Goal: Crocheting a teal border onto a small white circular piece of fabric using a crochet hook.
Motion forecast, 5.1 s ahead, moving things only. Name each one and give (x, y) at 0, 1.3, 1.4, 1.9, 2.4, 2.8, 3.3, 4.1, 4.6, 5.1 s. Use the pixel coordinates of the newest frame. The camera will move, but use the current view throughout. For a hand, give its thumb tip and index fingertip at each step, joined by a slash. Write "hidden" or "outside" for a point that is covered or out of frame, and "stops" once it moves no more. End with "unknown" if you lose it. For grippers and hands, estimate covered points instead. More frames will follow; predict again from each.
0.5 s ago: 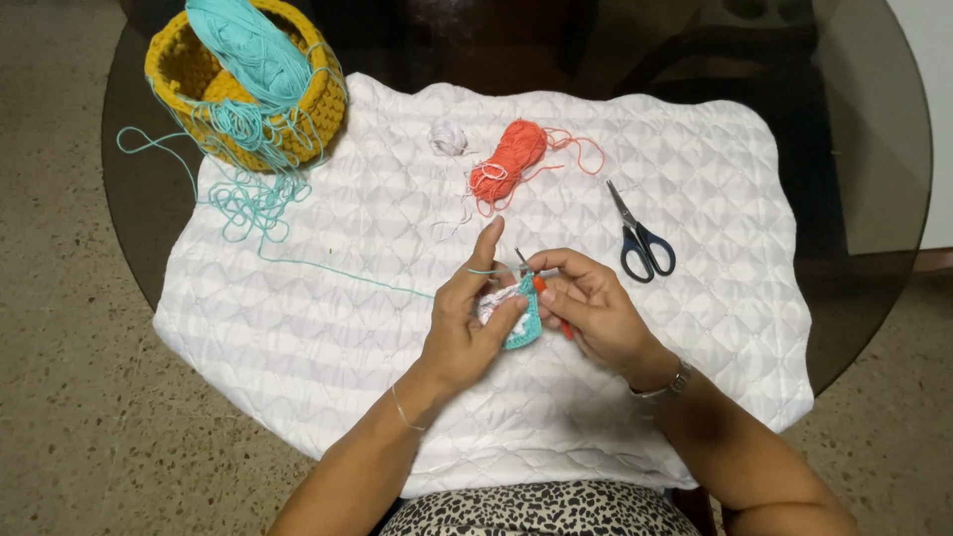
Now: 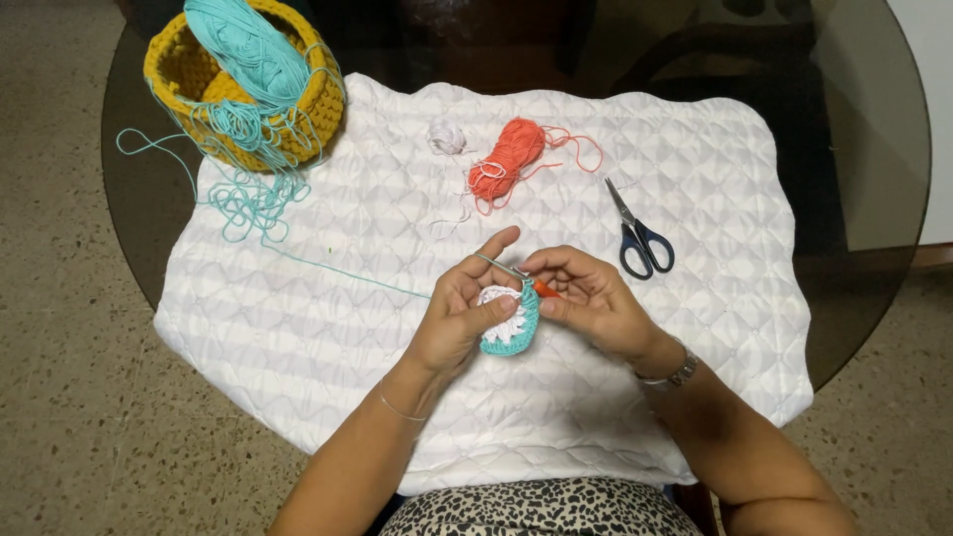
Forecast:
crochet hook with orange handle: (546, 290) (568, 278) (555, 282) (535, 288) (570, 277) (537, 293) (535, 294) (549, 294) stops
white crochet piece with teal border: (508, 320) (492, 306) (498, 309) (496, 313) (491, 322) (498, 322) (499, 326) (513, 320) stops
left hand: (519, 300)/(511, 232) (500, 286)/(494, 227) (510, 291)/(514, 240) (512, 287)/(496, 225) (505, 296)/(512, 241) (510, 298)/(506, 228) (510, 297)/(485, 220) (514, 300)/(492, 221) (514, 301)/(501, 226) (512, 306)/(518, 241)
right hand: (535, 303)/(523, 263) (572, 275)/(525, 281) (565, 282)/(527, 275) (532, 294)/(520, 275) (576, 280)/(537, 280) (538, 293)/(519, 279) (530, 292)/(519, 285) (524, 311)/(537, 277) (532, 312)/(538, 275) (541, 297)/(537, 276)

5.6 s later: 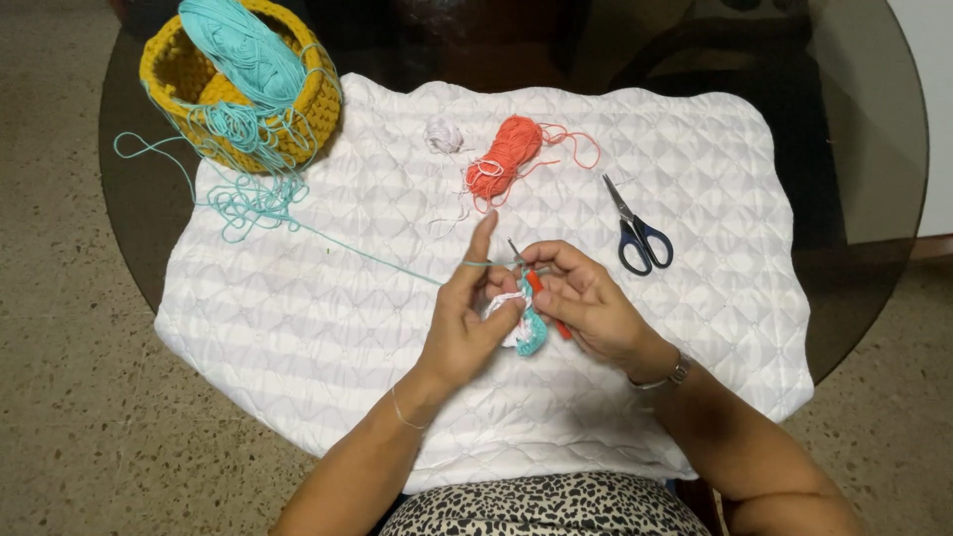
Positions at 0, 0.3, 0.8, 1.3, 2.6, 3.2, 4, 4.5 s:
crochet hook with orange handle: (538, 287) (569, 270) (530, 288) (551, 281) (535, 285) (535, 286) (532, 294) (550, 283)
left hand: (519, 304)/(493, 217) (505, 297)/(493, 226) (527, 295)/(491, 221) (516, 293)/(510, 237) (510, 294)/(489, 221) (510, 303)/(509, 230) (514, 293)/(480, 216) (507, 288)/(503, 234)
right hand: (528, 297)/(521, 260) (570, 270)/(527, 276) (529, 298)/(520, 273) (557, 281)/(519, 268) (530, 286)/(520, 268) (526, 290)/(502, 264) (527, 301)/(517, 276) (551, 281)/(513, 271)

